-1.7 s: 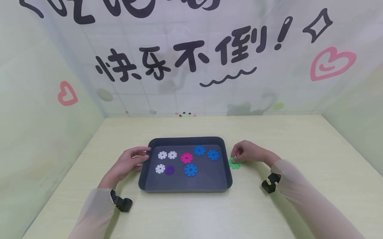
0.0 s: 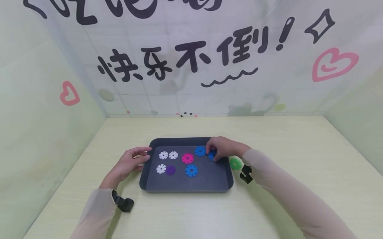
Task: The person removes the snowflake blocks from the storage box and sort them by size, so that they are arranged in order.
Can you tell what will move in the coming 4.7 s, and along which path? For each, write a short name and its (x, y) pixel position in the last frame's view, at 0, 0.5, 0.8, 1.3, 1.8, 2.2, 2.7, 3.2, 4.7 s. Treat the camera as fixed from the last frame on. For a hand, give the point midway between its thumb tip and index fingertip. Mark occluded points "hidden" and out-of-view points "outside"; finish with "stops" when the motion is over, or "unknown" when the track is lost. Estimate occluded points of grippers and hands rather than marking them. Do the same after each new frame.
blue snowflake block: (214, 155) (214, 157) (216, 157) (235, 151) (250, 162) stops
right hand: (212, 158) (211, 160) (212, 157) (231, 152) (247, 161) (248, 162) (244, 158) (214, 158) (192, 167)

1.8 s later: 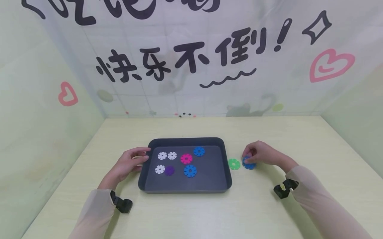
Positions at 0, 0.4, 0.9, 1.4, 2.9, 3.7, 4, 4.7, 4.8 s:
blue snowflake block: (190, 171) (190, 171) (190, 171) (190, 171) (192, 169) (238, 154) (258, 159) (265, 164) (265, 164)
right hand: (246, 161) (246, 162) (243, 158) (213, 158) (191, 167) (240, 154) (260, 158) (266, 162) (265, 162)

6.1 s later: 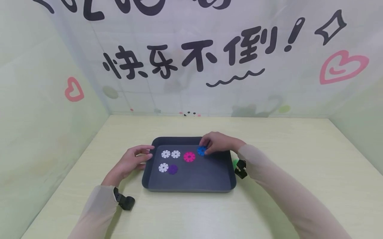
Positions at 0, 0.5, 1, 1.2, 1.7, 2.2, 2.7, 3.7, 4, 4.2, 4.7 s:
blue snowflake block: (202, 151) (205, 154) (209, 159) (211, 157) (237, 151) (283, 162) (288, 167) stops
right hand: (203, 151) (205, 155) (209, 158) (212, 156) (240, 151) (285, 161) (290, 165) (237, 152) (206, 151) (193, 151) (188, 156)

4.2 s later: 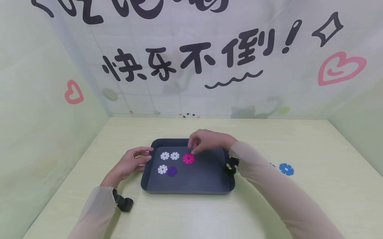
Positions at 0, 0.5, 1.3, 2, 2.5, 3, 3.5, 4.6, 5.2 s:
pink snowflake block: (189, 159) (188, 158) (190, 159) (209, 154) (247, 154) (285, 161) (304, 169) stops
right hand: (192, 152) (187, 158) (188, 160) (209, 157) (248, 157) (284, 162) (305, 169) (281, 160) (215, 157)

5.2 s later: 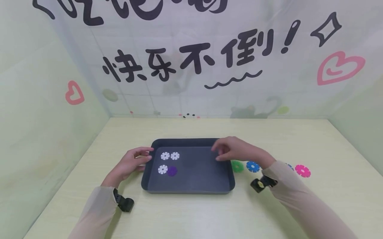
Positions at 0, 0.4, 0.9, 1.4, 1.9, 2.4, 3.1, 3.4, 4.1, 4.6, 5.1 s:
small purple snowflake block: (172, 171) (172, 171) (171, 171) (172, 171) (193, 159) (242, 151) (307, 164) (317, 169) (318, 173) stops
right hand: (215, 157) (183, 160) (171, 170) (173, 170) (194, 158) (245, 151) (312, 165) (323, 170) (322, 171) (291, 159) (229, 158)

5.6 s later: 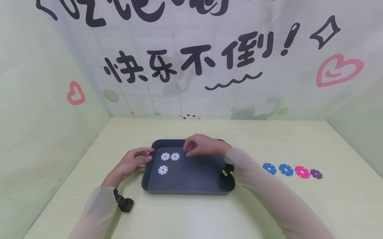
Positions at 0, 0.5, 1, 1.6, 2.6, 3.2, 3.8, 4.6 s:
small white snowflake block: (175, 157) (174, 157) (176, 159) (199, 149) (297, 153) (328, 172) (331, 176) hidden
right hand: (187, 155) (174, 157) (175, 159) (199, 148) (299, 152) (331, 170) (332, 174) (267, 157)

